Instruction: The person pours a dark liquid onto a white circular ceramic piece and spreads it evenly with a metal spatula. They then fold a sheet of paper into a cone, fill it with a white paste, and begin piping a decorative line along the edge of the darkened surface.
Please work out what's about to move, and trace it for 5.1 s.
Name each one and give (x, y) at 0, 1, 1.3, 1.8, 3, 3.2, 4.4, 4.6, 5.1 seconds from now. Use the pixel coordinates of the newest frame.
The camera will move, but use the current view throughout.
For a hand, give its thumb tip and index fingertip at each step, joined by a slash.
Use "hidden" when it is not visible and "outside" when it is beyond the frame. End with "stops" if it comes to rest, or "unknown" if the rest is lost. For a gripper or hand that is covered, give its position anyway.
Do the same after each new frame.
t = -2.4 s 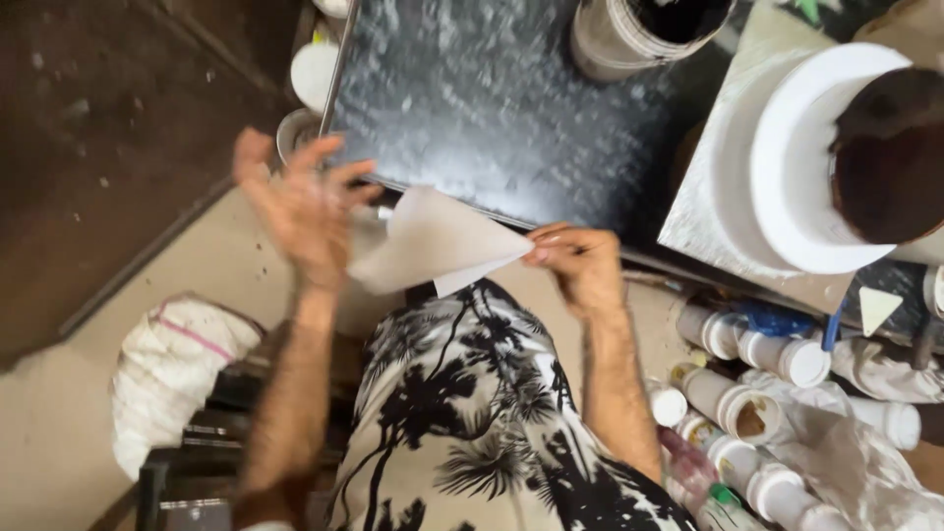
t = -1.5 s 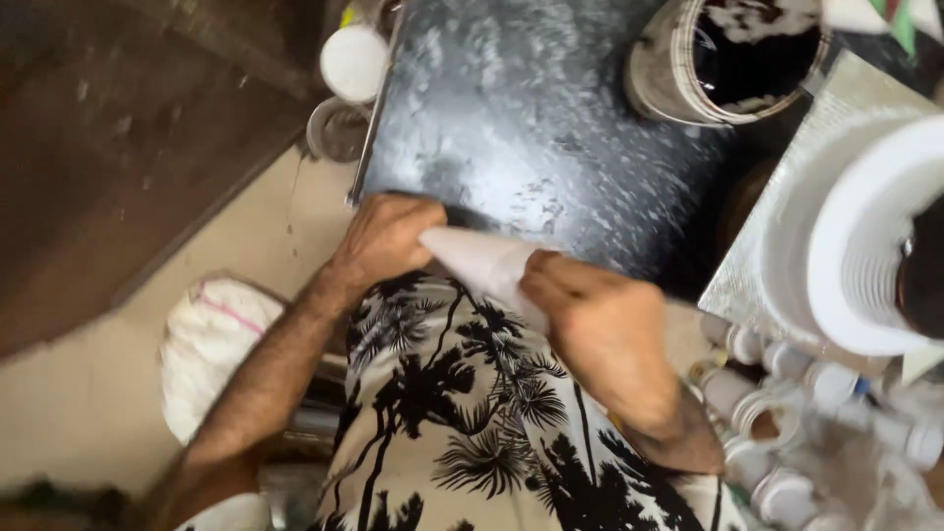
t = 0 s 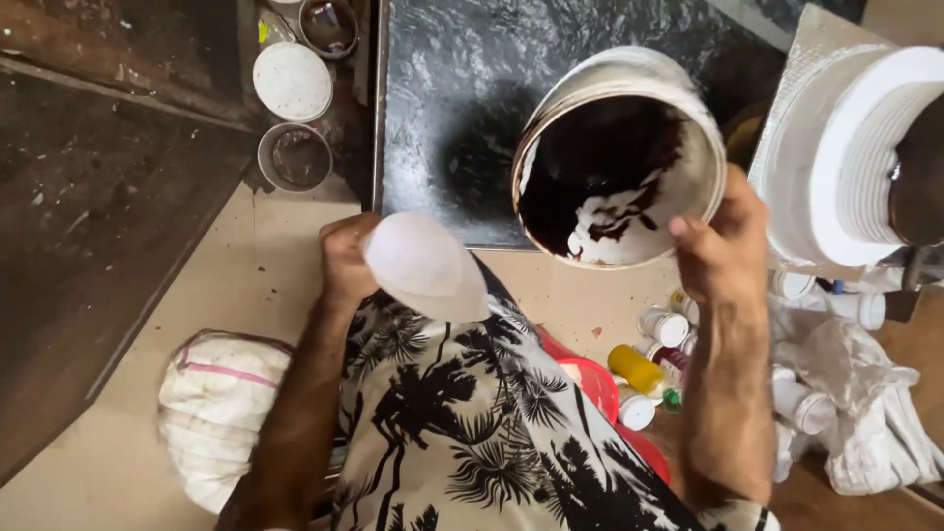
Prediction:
white paper piping cone: (422, 267) (524, 250) (529, 244) (537, 247) (430, 138) (452, 179) (475, 213) (459, 204) (454, 199)
small chocolate-stained white bucket: (619, 162) (658, 235) (651, 234) (665, 236) (591, 101) (562, 74) (522, 71) stops
left hand: (407, 239)/(399, 224) (473, 224)/(462, 224) (476, 225)/(462, 222) (486, 228)/(467, 228) (424, 157)/(410, 144) (427, 176)/(413, 161) (495, 215)/(478, 174) (483, 211)/(468, 163) (470, 226)/(465, 174)
right hand: (671, 221)/(688, 177) (731, 423)/(818, 363) (730, 429)/(822, 365) (749, 402)/(832, 326) (655, 143)/(640, 130) (624, 136)/(612, 126) (500, 199)/(522, 193) (481, 188)/(500, 190) (466, 187)/(489, 180)

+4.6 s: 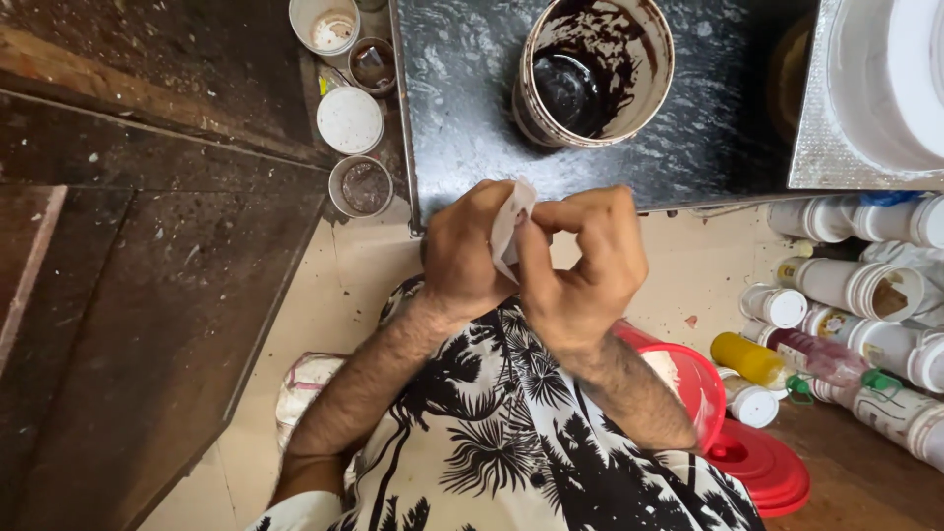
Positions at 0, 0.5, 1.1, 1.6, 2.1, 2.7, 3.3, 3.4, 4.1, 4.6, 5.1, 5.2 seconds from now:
white paper piping cone: (510, 229) (512, 224) (507, 254) (521, 250) (500, 240) (496, 253) (598, 266) (597, 278) (538, 276) (461, 273) (476, 284) (474, 291)
left hand: (546, 232)/(517, 188) (538, 248)/(525, 197) (531, 284)/(541, 218) (531, 275)/(566, 158) (530, 276)/(571, 179) (523, 246)/(535, 216) (581, 257)/(578, 239) (578, 248)/(577, 234) (536, 238)/(553, 229) (444, 227)/(455, 229) (452, 253)/(467, 233) (451, 257)/(464, 237)
right hand: (528, 211)/(543, 212) (517, 211)/(540, 202) (549, 234)/(536, 217) (541, 244)/(534, 206) (529, 268)/(522, 234) (553, 242)/(516, 240) (602, 306)/(632, 277) (632, 305)/(669, 276) (743, 250)/(783, 247) (791, 155)/(807, 128) (771, 68)/(767, 52) (785, 64)/(782, 49)

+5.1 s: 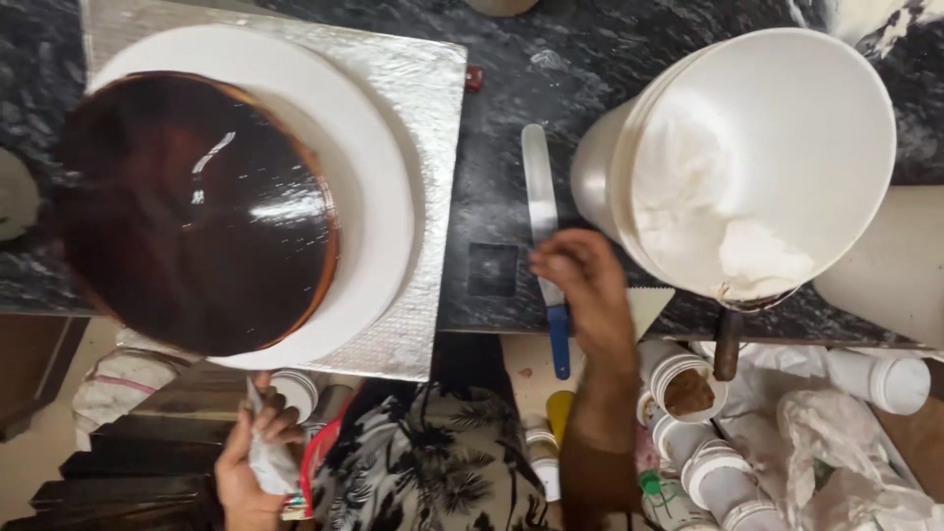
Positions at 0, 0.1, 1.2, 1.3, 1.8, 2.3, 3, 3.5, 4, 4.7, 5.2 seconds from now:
white paper piping cone: (268, 450) (270, 455) (277, 528) (295, 524) (328, 509) (344, 506) outside outside outside (404, 520) outside
orange-handled scissors: hidden hidden hidden hidden (322, 211) (346, 317) outside outside outside (224, 441) (224, 441)
left hand: (241, 415)/(267, 385) (243, 415)/(269, 384) (247, 514)/(253, 469) (267, 507)/(274, 465) (304, 482)/(311, 444) (313, 471)/(322, 439) outside outside outside (347, 434)/(360, 432) (332, 507)/(382, 482)
right hand: (556, 254)/(556, 234) (572, 248)/(573, 228) (396, 228)/(401, 232) (373, 212)/(376, 214) (336, 199)/(332, 196) (404, 311)/(378, 305) outside outside outside (425, 511)/(429, 438) outside

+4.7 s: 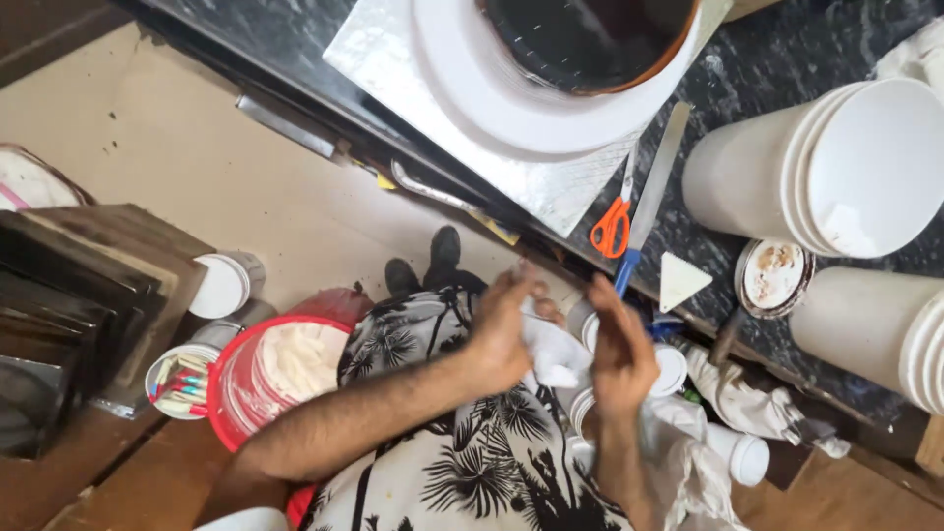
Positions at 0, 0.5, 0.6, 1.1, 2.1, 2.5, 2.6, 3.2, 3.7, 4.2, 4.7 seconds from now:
white paper piping cone: (549, 347) (679, 332) (688, 328) (757, 287) (741, 278) (748, 280) (745, 280) (740, 275) (738, 271) (737, 269) (738, 263)
dark-topped white tiered cake on silver board: (561, 59) (561, 59) (561, 59) (605, 107) (611, 134) (595, 148) (589, 151) (570, 147) (555, 155) (543, 156) (545, 149)
left hand: (529, 270)/(534, 274) (636, 279)/(656, 283) (623, 276)/(645, 279) (497, 262)/(478, 198) (474, 258)/(472, 185) (428, 240)/(425, 182) (421, 245)/(422, 201) (418, 232)/(420, 186) (435, 256)/(458, 231) (384, 224)/(407, 206) (390, 223)/(402, 180)
right hand: (608, 333)/(608, 293) (801, 388)/(756, 383) (827, 370)/(764, 384) outside/(859, 360) outside/(836, 338) outside/(850, 340) outside/(849, 340) outside/(844, 336) outside/(845, 324) outside/(840, 326) outside/(843, 319)

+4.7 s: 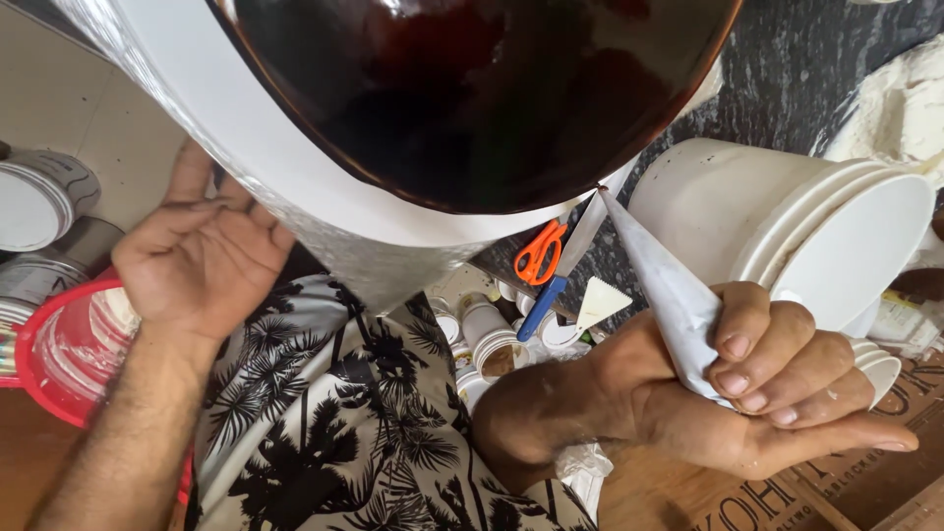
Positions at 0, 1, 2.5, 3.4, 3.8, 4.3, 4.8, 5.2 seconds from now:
white paper piping cone: (676, 301) (678, 296) (696, 300) (613, 387) (623, 346) (628, 341) (653, 340) (631, 343)
dark-topped white tiered cake on silver board: (450, 100) (449, 96) (454, 87) (476, 69) (494, 127) (510, 131) (504, 134) (481, 146)
left hand: (204, 200)/(227, 121) (252, 225)/(259, 143) (296, 304)/(310, 234) (403, 376)/(386, 370) (385, 282)/(361, 301) (375, 285)/(374, 253) (353, 279)/(349, 276) (323, 273)/(317, 279)
right hand: (901, 459)/(779, 416) (895, 453)/(777, 411) (889, 395)/(794, 399) (786, 446)/(727, 452) (730, 495)/(722, 456) (745, 507)/(730, 463) (813, 521)/(766, 480) (772, 511)/(734, 444)

